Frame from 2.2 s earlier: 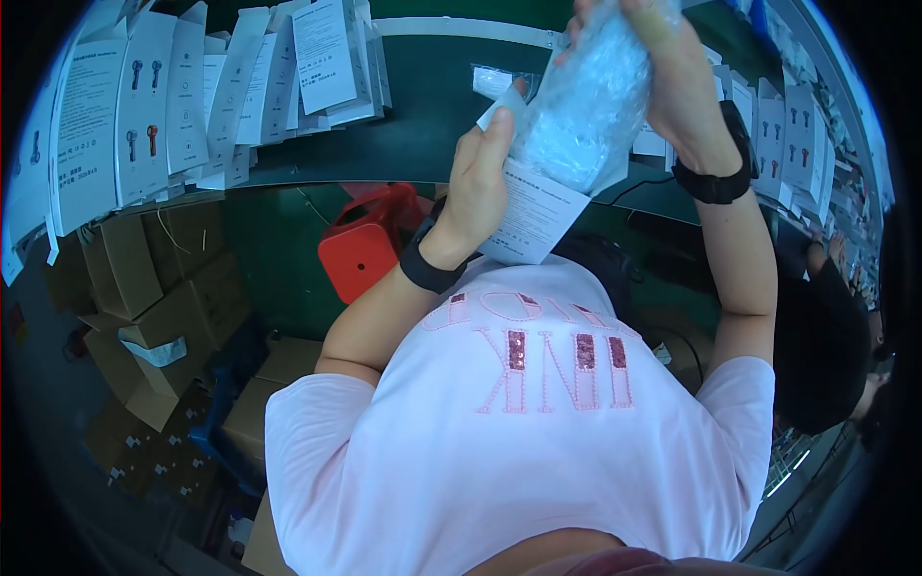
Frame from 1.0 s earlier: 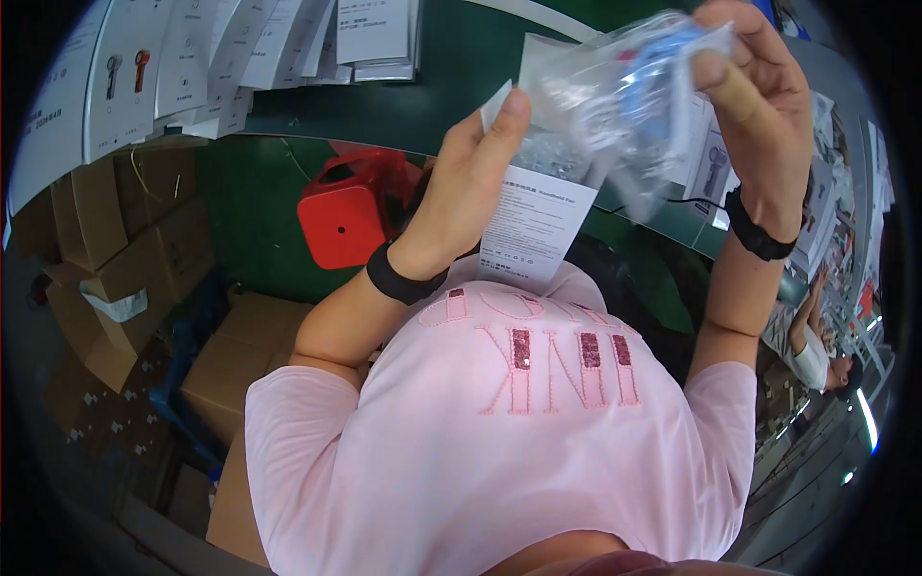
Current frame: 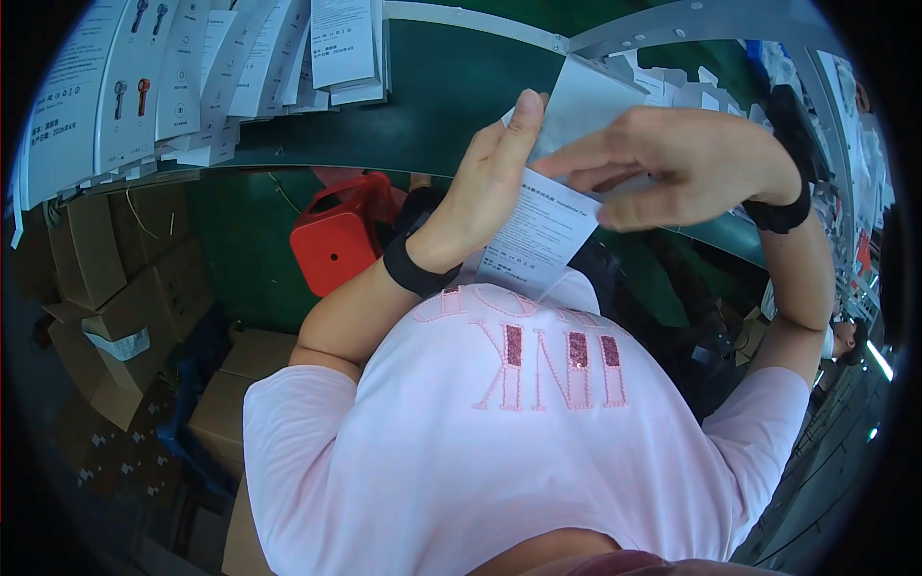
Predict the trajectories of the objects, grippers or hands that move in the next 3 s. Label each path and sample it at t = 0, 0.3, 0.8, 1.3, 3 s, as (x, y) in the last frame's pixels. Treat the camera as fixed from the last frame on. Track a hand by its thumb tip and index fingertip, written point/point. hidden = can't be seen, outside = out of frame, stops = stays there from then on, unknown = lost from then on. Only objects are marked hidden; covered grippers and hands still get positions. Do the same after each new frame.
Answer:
white fan box: (540, 223) (544, 203) (569, 191) (589, 200) (775, 262)
left hand: (531, 96)/(569, 112) (554, 189)/(522, 86) (562, 189)/(557, 125) (580, 187)/(576, 123) (659, 223)/(655, 205)
right hand: (605, 215)/(548, 177) (640, 185)/(600, 102) (607, 176)/(591, 137) (590, 201)/(579, 143) unknown

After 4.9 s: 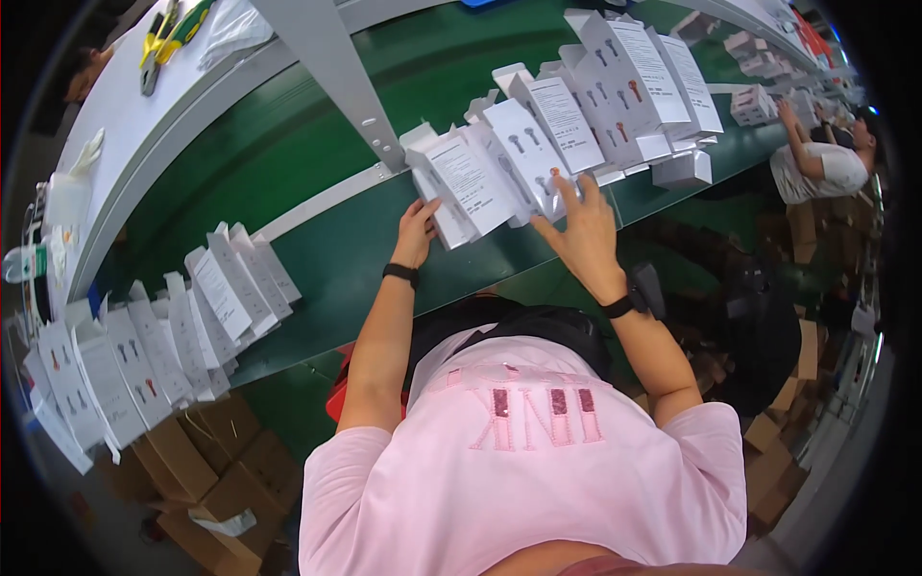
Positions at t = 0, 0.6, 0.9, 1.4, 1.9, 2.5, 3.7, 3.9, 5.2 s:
bunch of open white boxes: (468, 180) (452, 213) (517, 137) (504, 139) (493, 151) (497, 144) (553, 129) stops
open white box with fan pictures: (527, 156) (516, 189) (591, 110) (593, 93) (580, 96) (621, 84) stops
left hand: (436, 201)/(431, 196) (439, 241)/(438, 227) (498, 167)/(494, 161) (534, 150)/(498, 149) (515, 168)/(481, 163) (524, 156)/(487, 151) (460, 150)/(466, 158) (470, 151)/(462, 161) (475, 176)/(470, 173)
right hand: (544, 219)/(562, 175) (527, 255)/(548, 208) (603, 178)/(624, 133) (606, 145)/(630, 110) (565, 171)/(582, 125) (647, 141)/(663, 88) (624, 186)/(679, 149) (681, 197)/(705, 181) (667, 169)/(649, 183)

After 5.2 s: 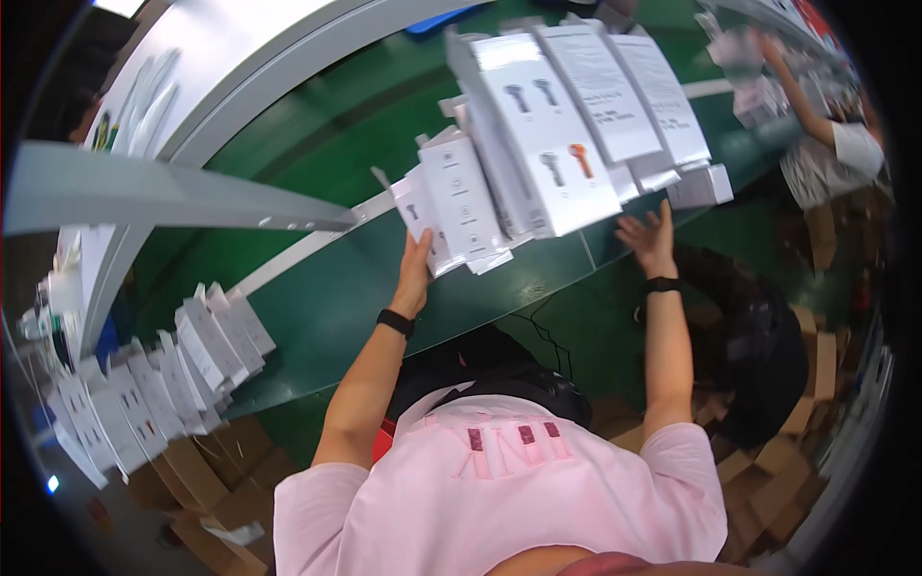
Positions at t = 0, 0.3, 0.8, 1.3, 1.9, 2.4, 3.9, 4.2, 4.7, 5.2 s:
bubble-wrapped blue fan: hidden (474, 70) (474, 70) (480, 90) (383, 77) (365, 358) (275, 369) (290, 293) (251, 125) hidden
left hand: (423, 231)/(428, 221) (446, 214)/(439, 203) (468, 205)/(460, 195) (464, 75)/(446, 38) (389, 101)/(368, 95) (394, 369)/(356, 327) (273, 363)/(319, 354) (278, 348)/(315, 340) (347, 346)/(343, 343) (345, 348)/(336, 346)
right hand: (663, 200)/(646, 212) (657, 189)/(635, 196) (667, 195)/(643, 205) (620, 305)/(616, 299) (587, 338)/(582, 332) (401, 397)/(372, 363) (242, 358)/(256, 311) (285, 257)/(300, 264) (266, 126)/(264, 126) (267, 280)/(267, 277)

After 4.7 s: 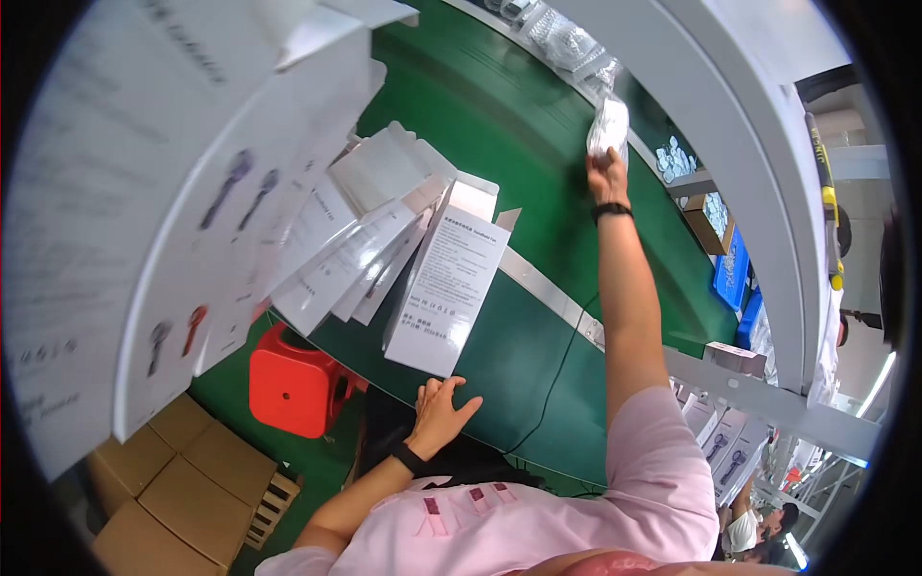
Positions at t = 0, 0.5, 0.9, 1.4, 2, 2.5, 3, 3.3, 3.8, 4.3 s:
white fan box: hidden (722, 347) (722, 347) (722, 347) (728, 370) (661, 517) (522, 327) (473, 296) (475, 308) (475, 308)
left hand: (472, 401)/(457, 384) (462, 395)/(444, 377) (522, 422)/(512, 381) (719, 368)/(720, 310) (709, 377)/(730, 346) (618, 508)/(660, 471) (525, 318)/(510, 263) (492, 316)/(500, 295) (542, 406)/(569, 383) (692, 338)/(705, 324)
right hand: (605, 144)/(600, 138) (506, 278)/(499, 268) (574, 437)/(586, 413) (585, 444)/(604, 441) (583, 446)/(602, 441) (585, 450)/(598, 443) (585, 443)/(586, 437) (569, 445)/(570, 437) (611, 470)/(617, 456) (559, 517)/(565, 508)

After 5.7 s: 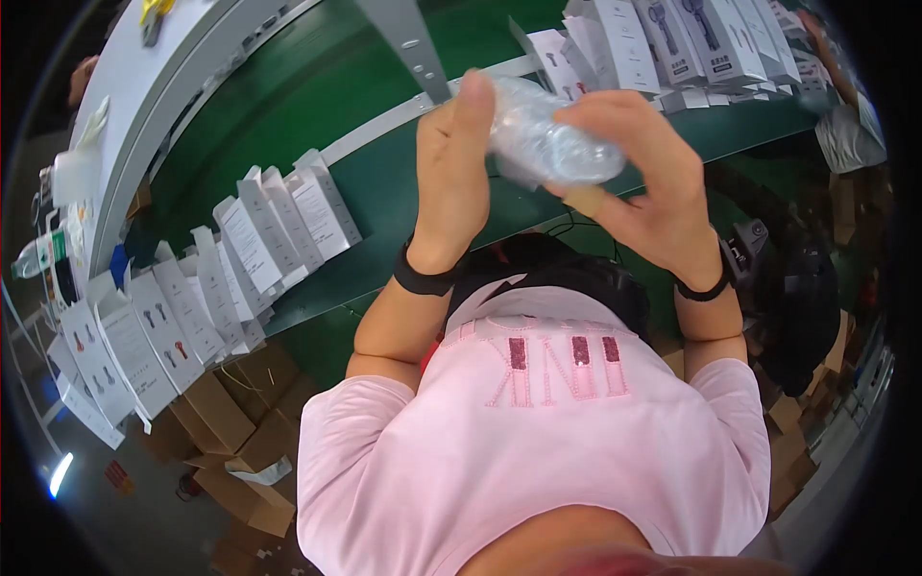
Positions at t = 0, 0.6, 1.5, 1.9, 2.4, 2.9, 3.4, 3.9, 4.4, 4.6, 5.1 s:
bubble-wrapped blue fan: (547, 137) (441, 180) (490, 225) (528, 237) (554, 225) (558, 111) (489, 140) (424, 215) (360, 237) (365, 224) hidden
white fan box: (255, 242) (255, 242) (245, 227) (327, 186) (394, 172) (481, 205) (481, 220) (453, 268) (382, 264) (384, 245) (434, 245)
clear accessory bag: hidden hidden hidden hidden hidden hidden hidden hidden (494, 176) (455, 78) (382, 230)
left hand: (503, 90)/(502, 119) (436, 241)/(402, 188) (283, 216)/(232, 224) (341, 220)/(310, 170) (421, 183)/(443, 150) (461, 251)/(461, 163) (507, 253)/(422, 164) (411, 247)/(422, 204) (372, 269)/(358, 224) (401, 258)/(346, 206) (437, 248)/(391, 176)
right hand: (567, 186)/(566, 119) (465, 259)/(389, 250) (464, 176)/(456, 159) (533, 169)/(518, 167) (575, 157)/(560, 158) (626, 52)/(602, 45) (443, 110)/(435, 113) (446, 186)/(428, 174) (483, 169)/(479, 155) (462, 67)/(461, 67) (421, 216)/(380, 223)

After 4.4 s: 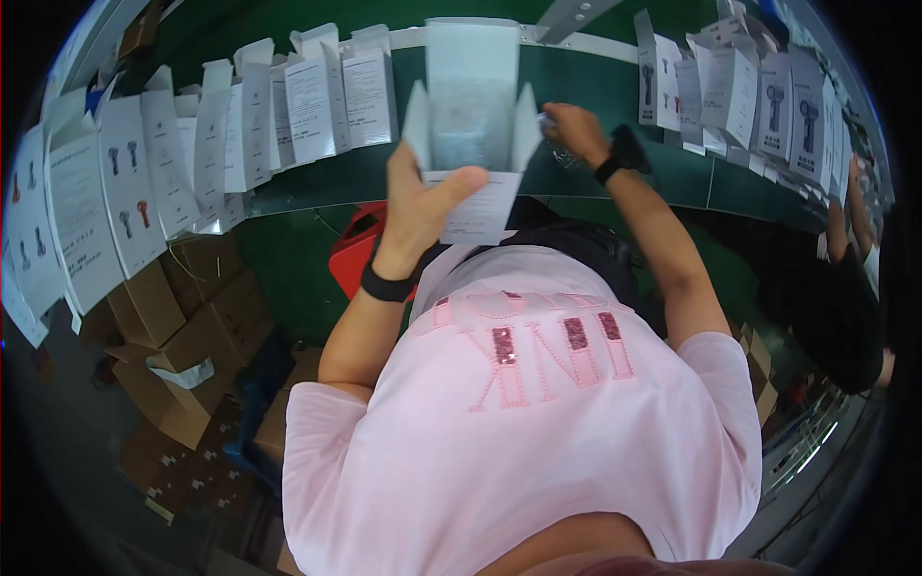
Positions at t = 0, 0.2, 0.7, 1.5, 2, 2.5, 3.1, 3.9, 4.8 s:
white fan box: (471, 173) (482, 156) (564, 187) (590, 238) (581, 243) (647, 243) (724, 218) (748, 191) (748, 191)
clear accessory bag: (555, 132) (645, 42) (565, 139) hidden hidden hidden hidden hidden hidden
bubble-wrapped fan: hidden hidden hidden hidden hidden outside outside (477, 7) (520, 74)
white fan box: hidden hidden hidden hidden hidden hidden outside outside (611, 128)
left hand: (481, 174)/(453, 118) (520, 175)/(456, 91) (605, 187)/(550, 87) (604, 238)/(578, 130) (602, 218)/(591, 136) (647, 227)/(661, 161) (560, 144)/(535, 101) (450, 79)/(437, 30) (613, 132)/(590, 98)
right hand: (548, 121)/(549, 106) (665, 41)/(653, 37) (626, 150)/(571, 131) (641, 209)/(609, 136) (616, 242)/(593, 175) (662, 243)/(667, 198) (746, 226)/(762, 218) outside (664, 92)/(685, 53)

